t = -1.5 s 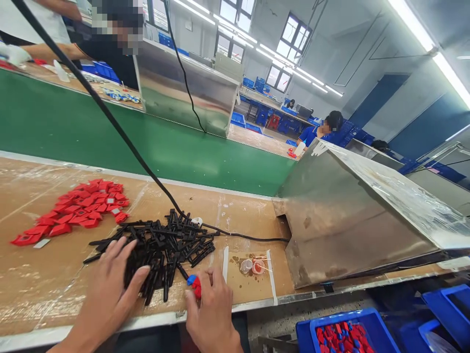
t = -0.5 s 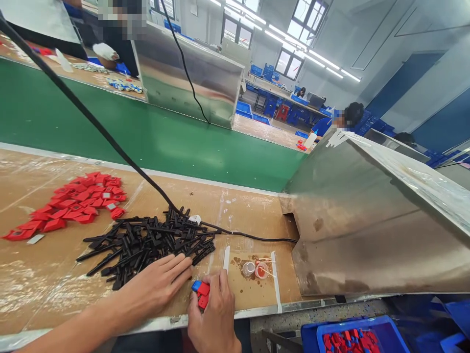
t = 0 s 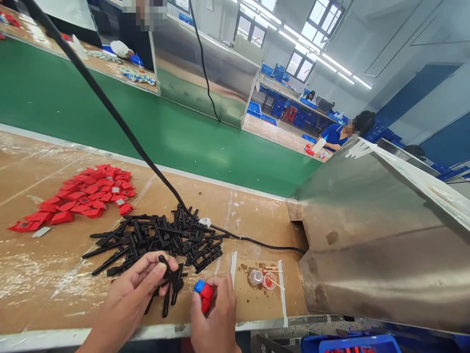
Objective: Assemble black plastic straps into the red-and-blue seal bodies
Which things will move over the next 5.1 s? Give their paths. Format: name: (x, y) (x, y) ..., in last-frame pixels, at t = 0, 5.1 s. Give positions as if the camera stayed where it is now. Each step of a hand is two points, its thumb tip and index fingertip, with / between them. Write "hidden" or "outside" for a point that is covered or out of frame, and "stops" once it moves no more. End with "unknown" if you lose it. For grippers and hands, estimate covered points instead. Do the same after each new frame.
black plastic strap: (169, 274) (137, 341)
left hand: (168, 261)/(170, 266) outside/(159, 330)

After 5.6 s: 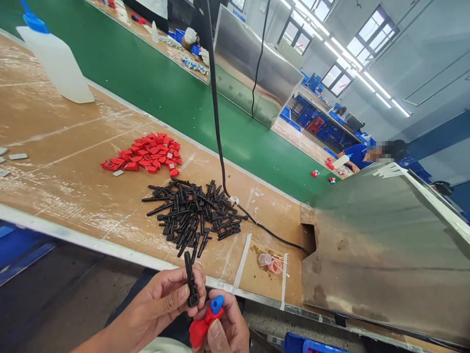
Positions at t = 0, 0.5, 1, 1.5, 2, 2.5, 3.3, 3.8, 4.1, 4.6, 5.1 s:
black plastic strap: (191, 279) (188, 285) (189, 285) (188, 292) (189, 292) (187, 293) (190, 297) (193, 295) (195, 294) (197, 290) (198, 288)
left hand: (196, 286)/(199, 296) (194, 293)/(199, 305) (192, 293)/(195, 304) (186, 302)/(194, 313) (190, 302)/(198, 314) (185, 300)/(196, 315) (191, 305)/(200, 309) (194, 302)/(200, 310) (194, 301)/(192, 316) (196, 297)/(189, 314) (198, 296)/(188, 313)

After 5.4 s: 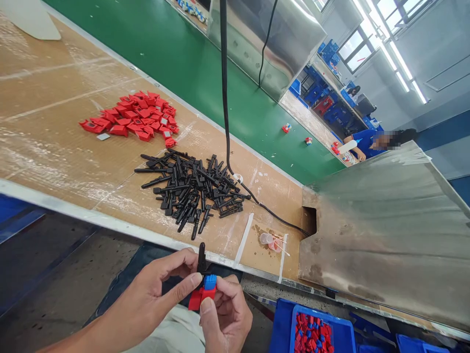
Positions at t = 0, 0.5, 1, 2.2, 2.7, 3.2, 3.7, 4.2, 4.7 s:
red-and-blue seal body: (205, 293) (203, 294) (208, 297) (202, 301) (207, 295) (213, 290) (211, 285) (209, 286) (206, 291)
black plastic strap: (201, 264) (203, 260) (193, 271) (179, 318) (185, 318) (190, 318) (184, 287) (203, 268) (200, 265)
left hand: (203, 271)/(195, 287) (200, 270)/(191, 284) (195, 272)/(196, 279) (175, 308)/(188, 308) unknown
right hand: (205, 299)/(206, 286) (205, 299)/(207, 285) (215, 299)/(209, 288) (195, 311)/(218, 290) unknown

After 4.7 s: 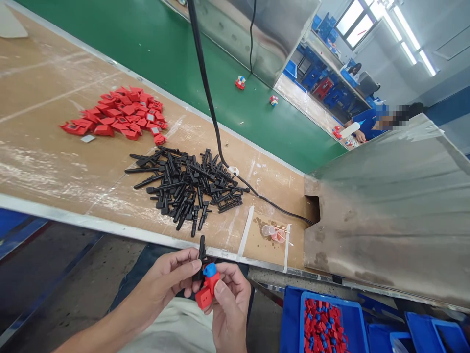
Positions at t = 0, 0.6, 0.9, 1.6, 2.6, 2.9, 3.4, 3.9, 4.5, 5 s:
red-and-blue seal body: (208, 286) (210, 298) (210, 300) (211, 296) (200, 317) (199, 318) (201, 316) (199, 316) (209, 314) (217, 300)
black plastic strap: (201, 261) (194, 274) (193, 275) (196, 270) (196, 266) (196, 266) stops
left hand: (205, 260)/(198, 270) (193, 277)/(197, 287) (193, 278)/(199, 288) (197, 270)/(199, 284) (198, 268)/(203, 278) (197, 268)/(202, 278) (198, 269)/(203, 280) (198, 268)/(201, 283) (196, 272)/(199, 284) (197, 271)/(203, 283)
right hand: (217, 284)/(208, 274) (222, 294)/(212, 277) (222, 295)/(212, 280) (217, 309)/(210, 284) (187, 329)/(194, 329) (191, 321)/(190, 330) (190, 322)/(193, 331) (193, 317)/(190, 333) (196, 329)/(207, 319) (212, 319)/(222, 296)

